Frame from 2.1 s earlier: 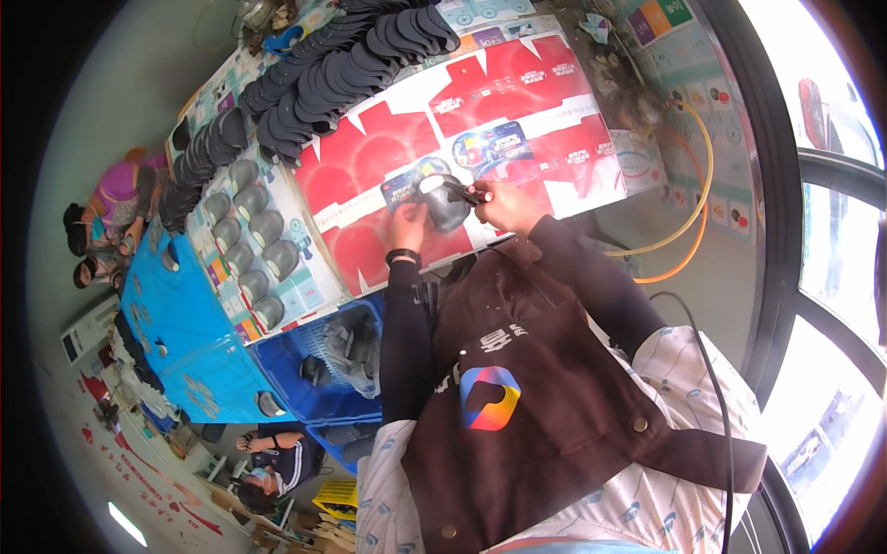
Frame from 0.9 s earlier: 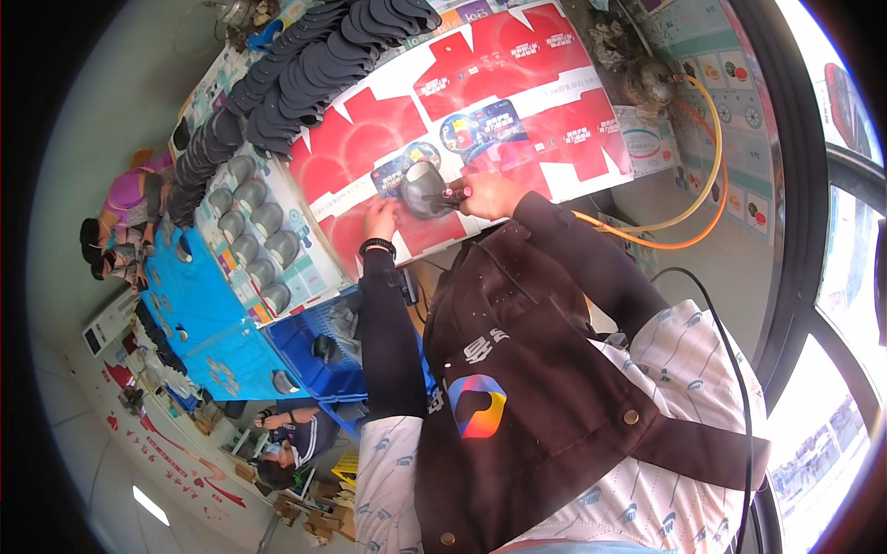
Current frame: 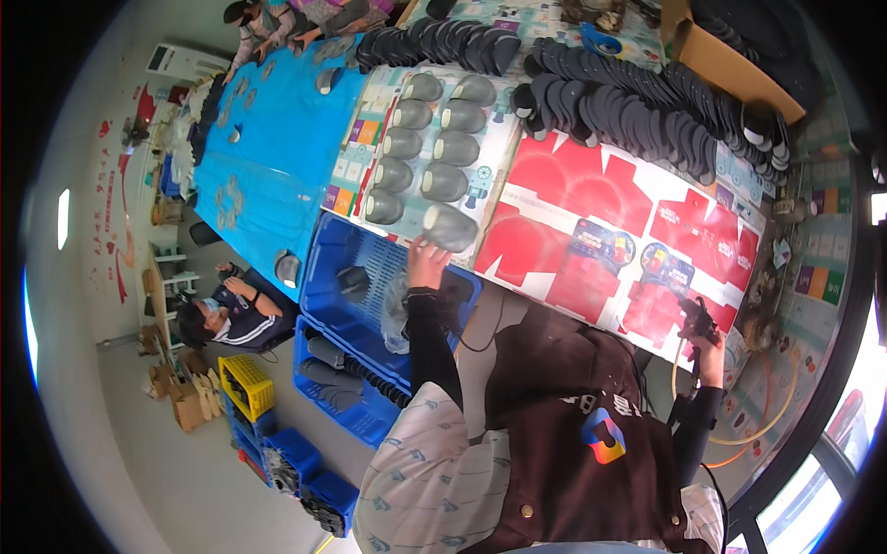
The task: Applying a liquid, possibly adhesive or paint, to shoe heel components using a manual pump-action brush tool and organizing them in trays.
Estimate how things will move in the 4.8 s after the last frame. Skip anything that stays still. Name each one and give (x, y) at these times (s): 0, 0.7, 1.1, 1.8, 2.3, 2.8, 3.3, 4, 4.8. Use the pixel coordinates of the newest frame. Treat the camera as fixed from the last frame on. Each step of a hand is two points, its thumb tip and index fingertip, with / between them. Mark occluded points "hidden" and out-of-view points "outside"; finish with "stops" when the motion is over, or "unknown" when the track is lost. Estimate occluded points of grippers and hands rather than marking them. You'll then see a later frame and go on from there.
black spray gun with hoses: (697, 321) (721, 333) (709, 337) stops
printed cardboard tray of heel pieces: (434, 152) (434, 152) (434, 152) (418, 173) (423, 155) stops
left hand: (429, 246)/(424, 236) (406, 264)/(411, 262) (357, 261)/(357, 259) (369, 222)/(365, 217) (371, 214)/(370, 211) (370, 213)/(374, 211) (367, 200)/(369, 203) (378, 194)/(378, 199) (370, 203)/(371, 203)
right hand: (694, 337)/(690, 323) (716, 338)/(731, 337) (584, 269)/(584, 253) (496, 242)/(506, 233) (486, 239)/(504, 230) (485, 235)/(505, 225) (483, 233)/(497, 225) (490, 227)/(504, 218) (487, 219)/(500, 210)

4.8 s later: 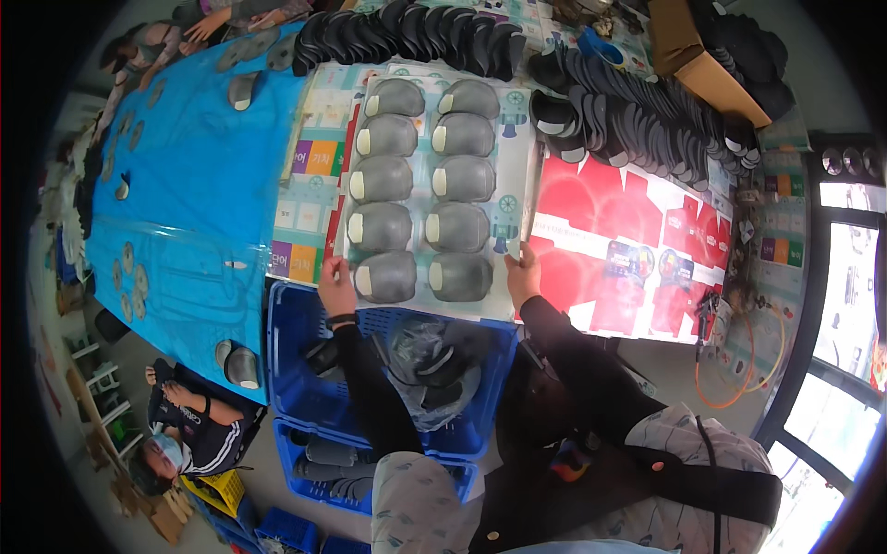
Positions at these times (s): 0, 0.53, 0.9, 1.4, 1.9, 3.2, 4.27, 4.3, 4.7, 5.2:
dark shoe heel piece with white patch: (460, 277) (449, 288) (382, 254) (317, 197) (304, 205) stops
printed cardboard tray of heel pieces: (430, 191) (387, 211) (307, 216) (261, 204) (258, 221) stops
stack of dark heel pieces: (330, 478) (330, 478) (330, 478) (330, 478) (330, 478) (330, 478) (341, 507) (342, 519) (426, 447) (547, 232)
left hand: (342, 260)/(340, 260) (329, 310)/(330, 307) (296, 322)/(294, 318) (280, 291)/(279, 290) (336, 315)/(334, 313) (370, 473)/(380, 482) (379, 508)/(369, 531) (385, 517)/(375, 540) (457, 459)/(426, 496) (558, 289)/(533, 274)
right hand: (500, 255)/(510, 241) (491, 247)/(490, 235) (412, 200)/(409, 187) (320, 151)/(314, 138) (382, 159)/(372, 148) (362, 494)/(353, 480) (340, 504)/(327, 489) (346, 511)/(333, 495) (444, 432)/(421, 396) (560, 202)/(538, 204)

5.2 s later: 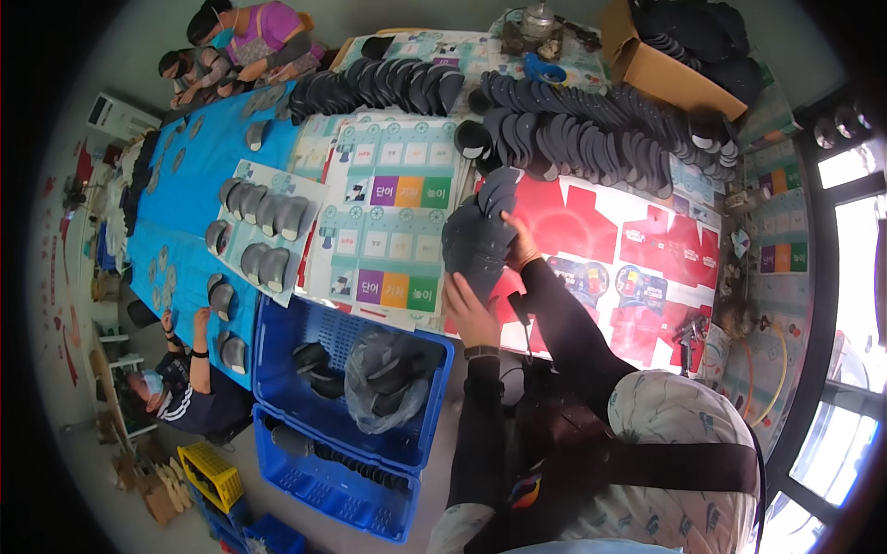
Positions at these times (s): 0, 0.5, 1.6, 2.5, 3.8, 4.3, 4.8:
black spray gun with hoses: (690, 334) (690, 334) (690, 334) (690, 341) (656, 331) stops
stack of dark heel pieces: (480, 238) (518, 226) (505, 238) stops
dark shoe heel piece with white patch: hidden hidden (314, 486) (530, 402) (610, 315) (616, 315) (618, 316)
left hand: (495, 295)/(456, 274) (509, 299)/(482, 273) (323, 488)/(320, 491) (503, 393)/(496, 394) (578, 309)/(573, 303) stops
right hand: (505, 213)/(488, 217) (547, 226)/(562, 216) (711, 345)/(712, 339) (690, 368)/(706, 352) (660, 343)/(659, 336) stops

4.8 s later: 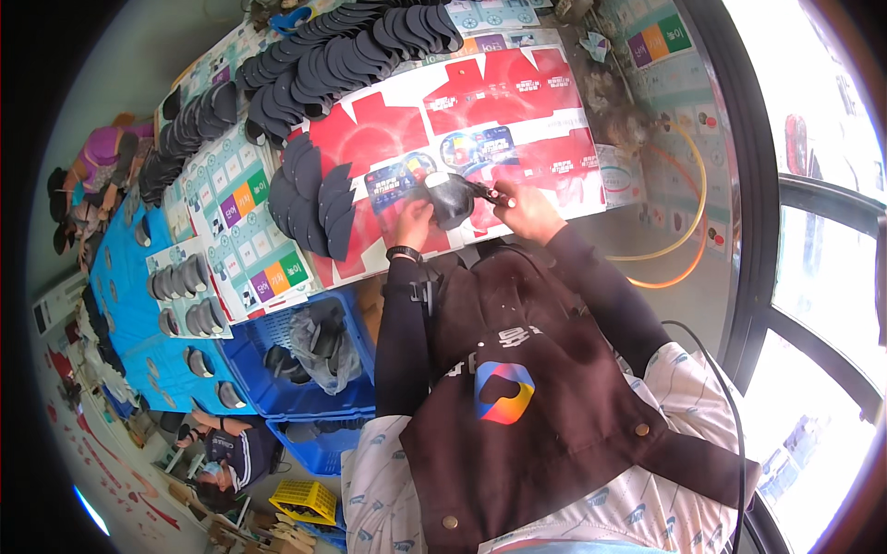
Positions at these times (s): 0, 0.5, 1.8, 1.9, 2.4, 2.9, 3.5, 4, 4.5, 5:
black spray gun with hoses: (488, 194) (494, 204) (494, 201) (497, 217) (472, 196) (477, 186) (489, 203) (540, 174) (542, 167) (516, 189)
dark shoe heel piece with white patch: (448, 199) (450, 198) (453, 198) (454, 196) (443, 202) (457, 194) (453, 195) (467, 191) (215, 221) (210, 183)
left hand: (429, 206)/(427, 202) (425, 205)/(424, 201) (438, 202)/(429, 202) (440, 201)/(430, 200) (409, 211)/(402, 208) (370, 233)/(370, 231) (409, 212)/(405, 216) (461, 207)/(454, 211) (221, 243)/(220, 234) (214, 198)/(210, 203)
right hand: (499, 207)/(499, 199) (498, 216)/(495, 204) (508, 214)/(504, 202) (509, 227)/(505, 215) (480, 206)/(477, 199) (491, 199)/(485, 198) (504, 209)/(495, 203) (544, 189)/(539, 171) (550, 182)/(539, 168) (520, 212)/(510, 184)

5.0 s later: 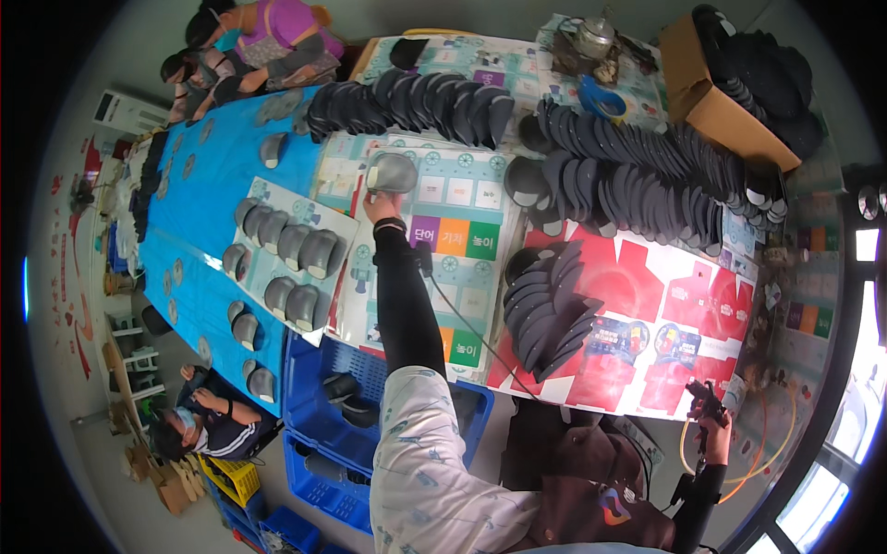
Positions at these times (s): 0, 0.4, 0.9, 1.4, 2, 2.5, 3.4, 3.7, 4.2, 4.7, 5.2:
black spray gun with hoses: (707, 402) (702, 390) (704, 390) (715, 390) (696, 401) (679, 390) (688, 383) (692, 385) (690, 390) (690, 389) (673, 398)
dark shoe heel piece with white patch: hidden hidden (596, 377) (620, 399) (639, 387) (652, 375) (665, 377) (666, 378) (660, 374) (666, 380) (655, 373)
left hand: (381, 188)/(368, 188) (396, 213)/(394, 209) (555, 365)/(526, 355) (562, 375)/(555, 369) (600, 363)/(587, 346) (613, 358)/(603, 351) (619, 356)/(615, 347) (622, 354)/(617, 346) (611, 349)/(607, 344) (620, 354)/(613, 350) (613, 349)/(601, 343)
right hand: (704, 422)/(703, 394) (700, 402)/(699, 385) (702, 404)/(701, 390) (712, 406)/(711, 395) (695, 418)/(696, 400) (684, 402)/(680, 391) (694, 392)/(689, 385) (695, 394)/(690, 387) (693, 400)/(687, 389) (693, 399)/(689, 391) (674, 411)/(669, 400)

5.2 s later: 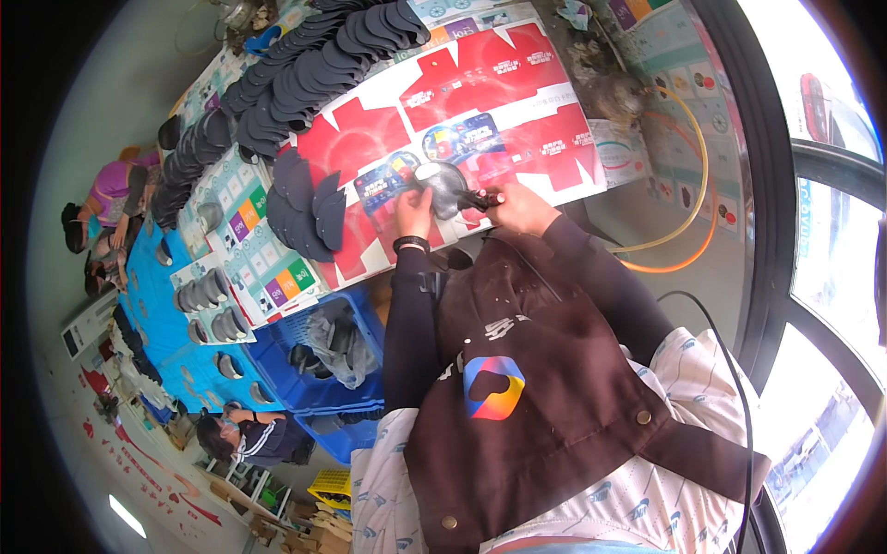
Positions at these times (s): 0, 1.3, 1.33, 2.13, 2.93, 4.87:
black spray gun with hoses: (480, 199) (451, 190) (451, 192) (482, 170) (503, 154) (445, 188)
dark shoe heel piece with white patch: (442, 188) (433, 190) (433, 190) (433, 191) (221, 266) (228, 245)
left hand: (425, 190)/(417, 193) (382, 217)/(383, 212) (383, 217)/(383, 213) (410, 204)/(411, 209) (231, 276)/(231, 271) (242, 203)/(221, 185)
right hand: (488, 213)/(485, 203) (463, 200)/(453, 190) (463, 201)/(453, 191) (490, 182)/(484, 171) (513, 171)/(500, 159) (453, 211)/(446, 188)

